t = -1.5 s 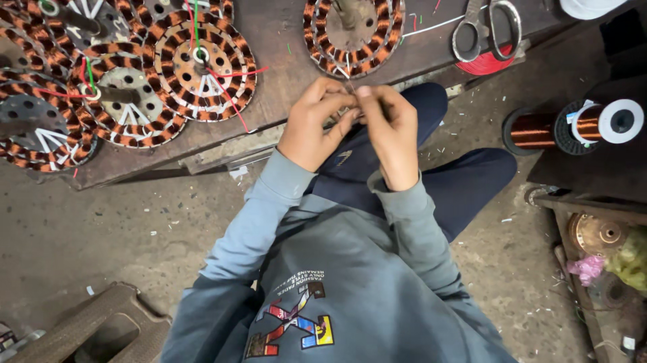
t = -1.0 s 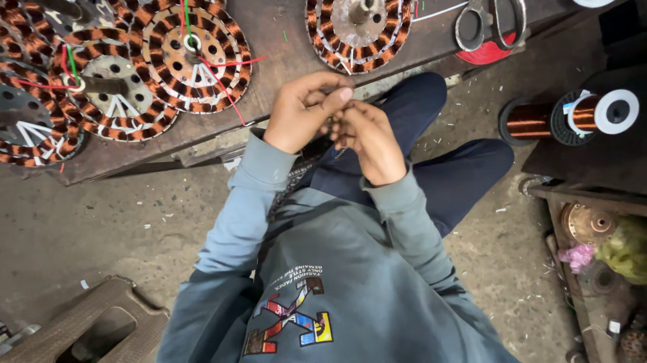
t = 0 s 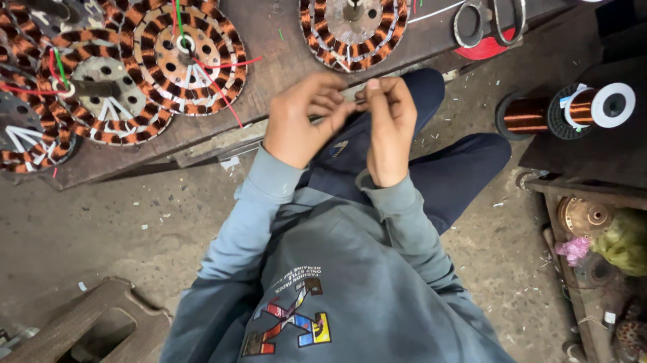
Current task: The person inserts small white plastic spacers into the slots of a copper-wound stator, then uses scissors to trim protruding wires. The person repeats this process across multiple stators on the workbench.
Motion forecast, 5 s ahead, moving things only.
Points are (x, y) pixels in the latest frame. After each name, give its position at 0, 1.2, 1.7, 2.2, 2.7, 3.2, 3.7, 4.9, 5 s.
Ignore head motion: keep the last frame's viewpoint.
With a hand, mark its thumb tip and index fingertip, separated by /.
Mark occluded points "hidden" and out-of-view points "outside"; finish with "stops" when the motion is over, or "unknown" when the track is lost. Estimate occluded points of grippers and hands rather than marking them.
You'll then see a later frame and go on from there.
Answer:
copper-wound stator with shaft: (353, 22) (347, 6) (344, 3) outside outside outside outside outside outside
left hand: (343, 101)/(338, 87) (338, 79)/(341, 49) (351, 66)/(350, 43) (350, 61)/(352, 39) (346, 55)/(349, 39) (344, 56)/(346, 40) (350, 45)/(354, 32) (366, 57)/(371, 41) (363, 57)/(368, 43)
right hand: (371, 82)/(368, 88) (356, 61)/(358, 71) (393, 78)/(394, 90) (375, 82)/(399, 39) (370, 54)/(377, 61) (408, 59)/(430, 49) (371, 53)/(377, 42) (399, 87)/(410, 77) (473, 138)/(485, 127)

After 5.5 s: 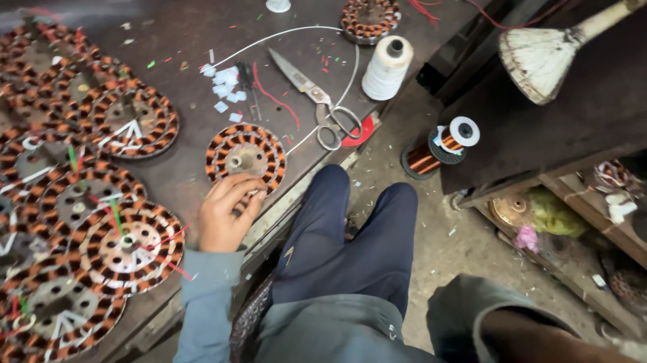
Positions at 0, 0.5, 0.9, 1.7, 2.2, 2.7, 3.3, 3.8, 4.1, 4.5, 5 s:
copper-wound stator with shaft: (246, 163) (248, 163) (252, 172) (251, 182) (243, 175) (239, 170) (241, 175) (239, 177) (243, 177) (246, 178) (253, 180)
large metal scissors: (322, 101) (322, 101) (322, 101) (322, 101) (322, 101) (322, 101) (322, 101) (322, 101) (322, 101) (332, 135) (353, 153)
left hand: (262, 193)/(261, 184) (264, 194)/(264, 187) (267, 203)/(264, 196) (271, 216)/(267, 206) (264, 212)/(257, 200) (258, 202)/(251, 194) (252, 209)/(252, 199) (255, 209)/(254, 201) (259, 211)/(258, 201) (266, 213)/(259, 204) (273, 215)/(266, 208)
right hand: (520, 320)/(516, 292) (450, 262)/(453, 240) (382, 207)/(391, 194) (378, 197)/(389, 183) (276, 212)/(281, 206) (313, 176)/(312, 169) (267, 201)/(268, 196) (271, 199)/(276, 198) (271, 214)/(274, 211) (343, 152)/(345, 131) (352, 173)/(353, 169)

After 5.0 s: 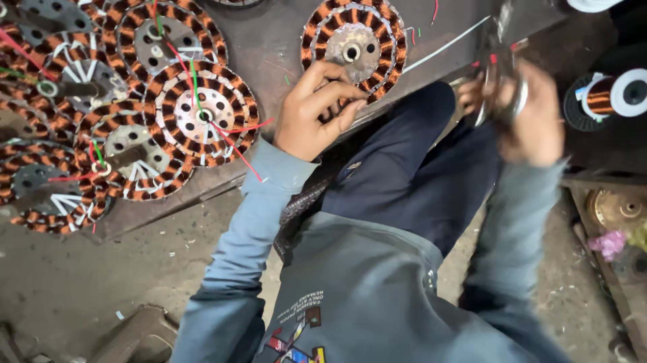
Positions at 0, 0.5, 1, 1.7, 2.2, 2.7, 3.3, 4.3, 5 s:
copper-wound stator with shaft: (354, 48) (342, 51) (349, 52) (358, 54) (353, 52) (353, 52) (349, 47) (367, 35) (367, 35)
large metal scissors: (499, 63) (402, 169) (399, 167) (491, 10) outside stops
left hand: (361, 106)/(358, 95) (352, 104)/(348, 93) (355, 105)/(352, 93) (345, 124)/(335, 89) (336, 140)/(330, 133) (364, 173)/(358, 165) (356, 122)/(359, 108) (360, 129)/(358, 116) (373, 117)/(374, 105)
right hand: (482, 90)/(481, 85) (381, 209)/(403, 201) (378, 202)/(411, 202) (471, 61)/(504, 47) (370, 110)/(372, 102) (368, 129)/(367, 126) (427, 142)/(434, 134) (373, 119)/(377, 117) (375, 121)/(381, 122)

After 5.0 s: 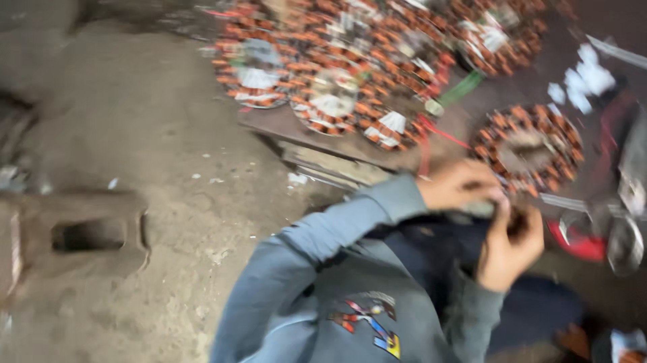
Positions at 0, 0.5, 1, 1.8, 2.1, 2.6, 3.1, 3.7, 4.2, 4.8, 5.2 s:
copper-wound stator with shaft: (527, 151) (527, 151) (527, 151) (544, 146) (548, 144) (547, 147) (555, 148) stops
left hand: (500, 198)/(502, 192) (501, 204)/(508, 195) (505, 199)/(515, 191) (529, 173)/(526, 167) (550, 175)/(556, 170) (548, 186)/(554, 180) (556, 188)/(558, 183) (553, 187)/(551, 186) (552, 184)/(551, 185) (553, 181)/(556, 184) (551, 187)/(553, 183)
right hand: (505, 200)/(506, 205) (510, 202)/(511, 214) (518, 206)/(516, 208) (601, 252)/(615, 251) (573, 200)/(576, 204) (574, 203)/(588, 206) (559, 204)/(568, 207) (575, 195)/(580, 202) (566, 196)/(566, 199) (552, 191)/(555, 197) (569, 193)/(575, 197)

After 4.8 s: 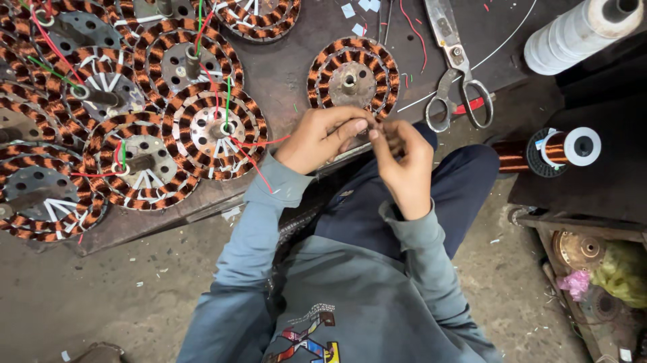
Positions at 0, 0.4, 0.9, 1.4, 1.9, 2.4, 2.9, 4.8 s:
copper-wound stator with shaft: (353, 84) (355, 85) (356, 88) (348, 93) (338, 89) (344, 95) (344, 90) (382, 26)
left hand: (363, 124)/(371, 121) (366, 129)/(369, 123) (374, 139)/(360, 116) (357, 126)/(360, 111) (333, 112)/(318, 102) (349, 138)/(332, 130) (331, 103)/(310, 85) (390, 18)/outside
right hand: (373, 129)/(380, 131) (380, 126)/(387, 125) (412, 168)/(411, 167) (391, 192)/(391, 193) stops

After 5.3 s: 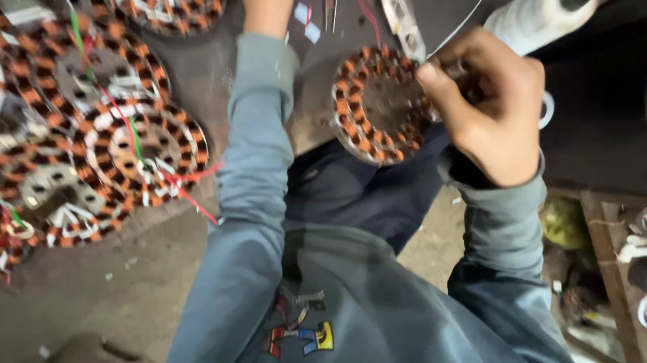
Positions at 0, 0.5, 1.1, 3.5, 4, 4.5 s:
copper-wound stator with shaft: (388, 104) (332, 106) (327, 118) hidden (326, 96) (326, 93)
right hand: (431, 66)/(443, 71) (344, 95)/(355, 89) (362, 134)/(351, 130) (432, 164)/(435, 166) stops

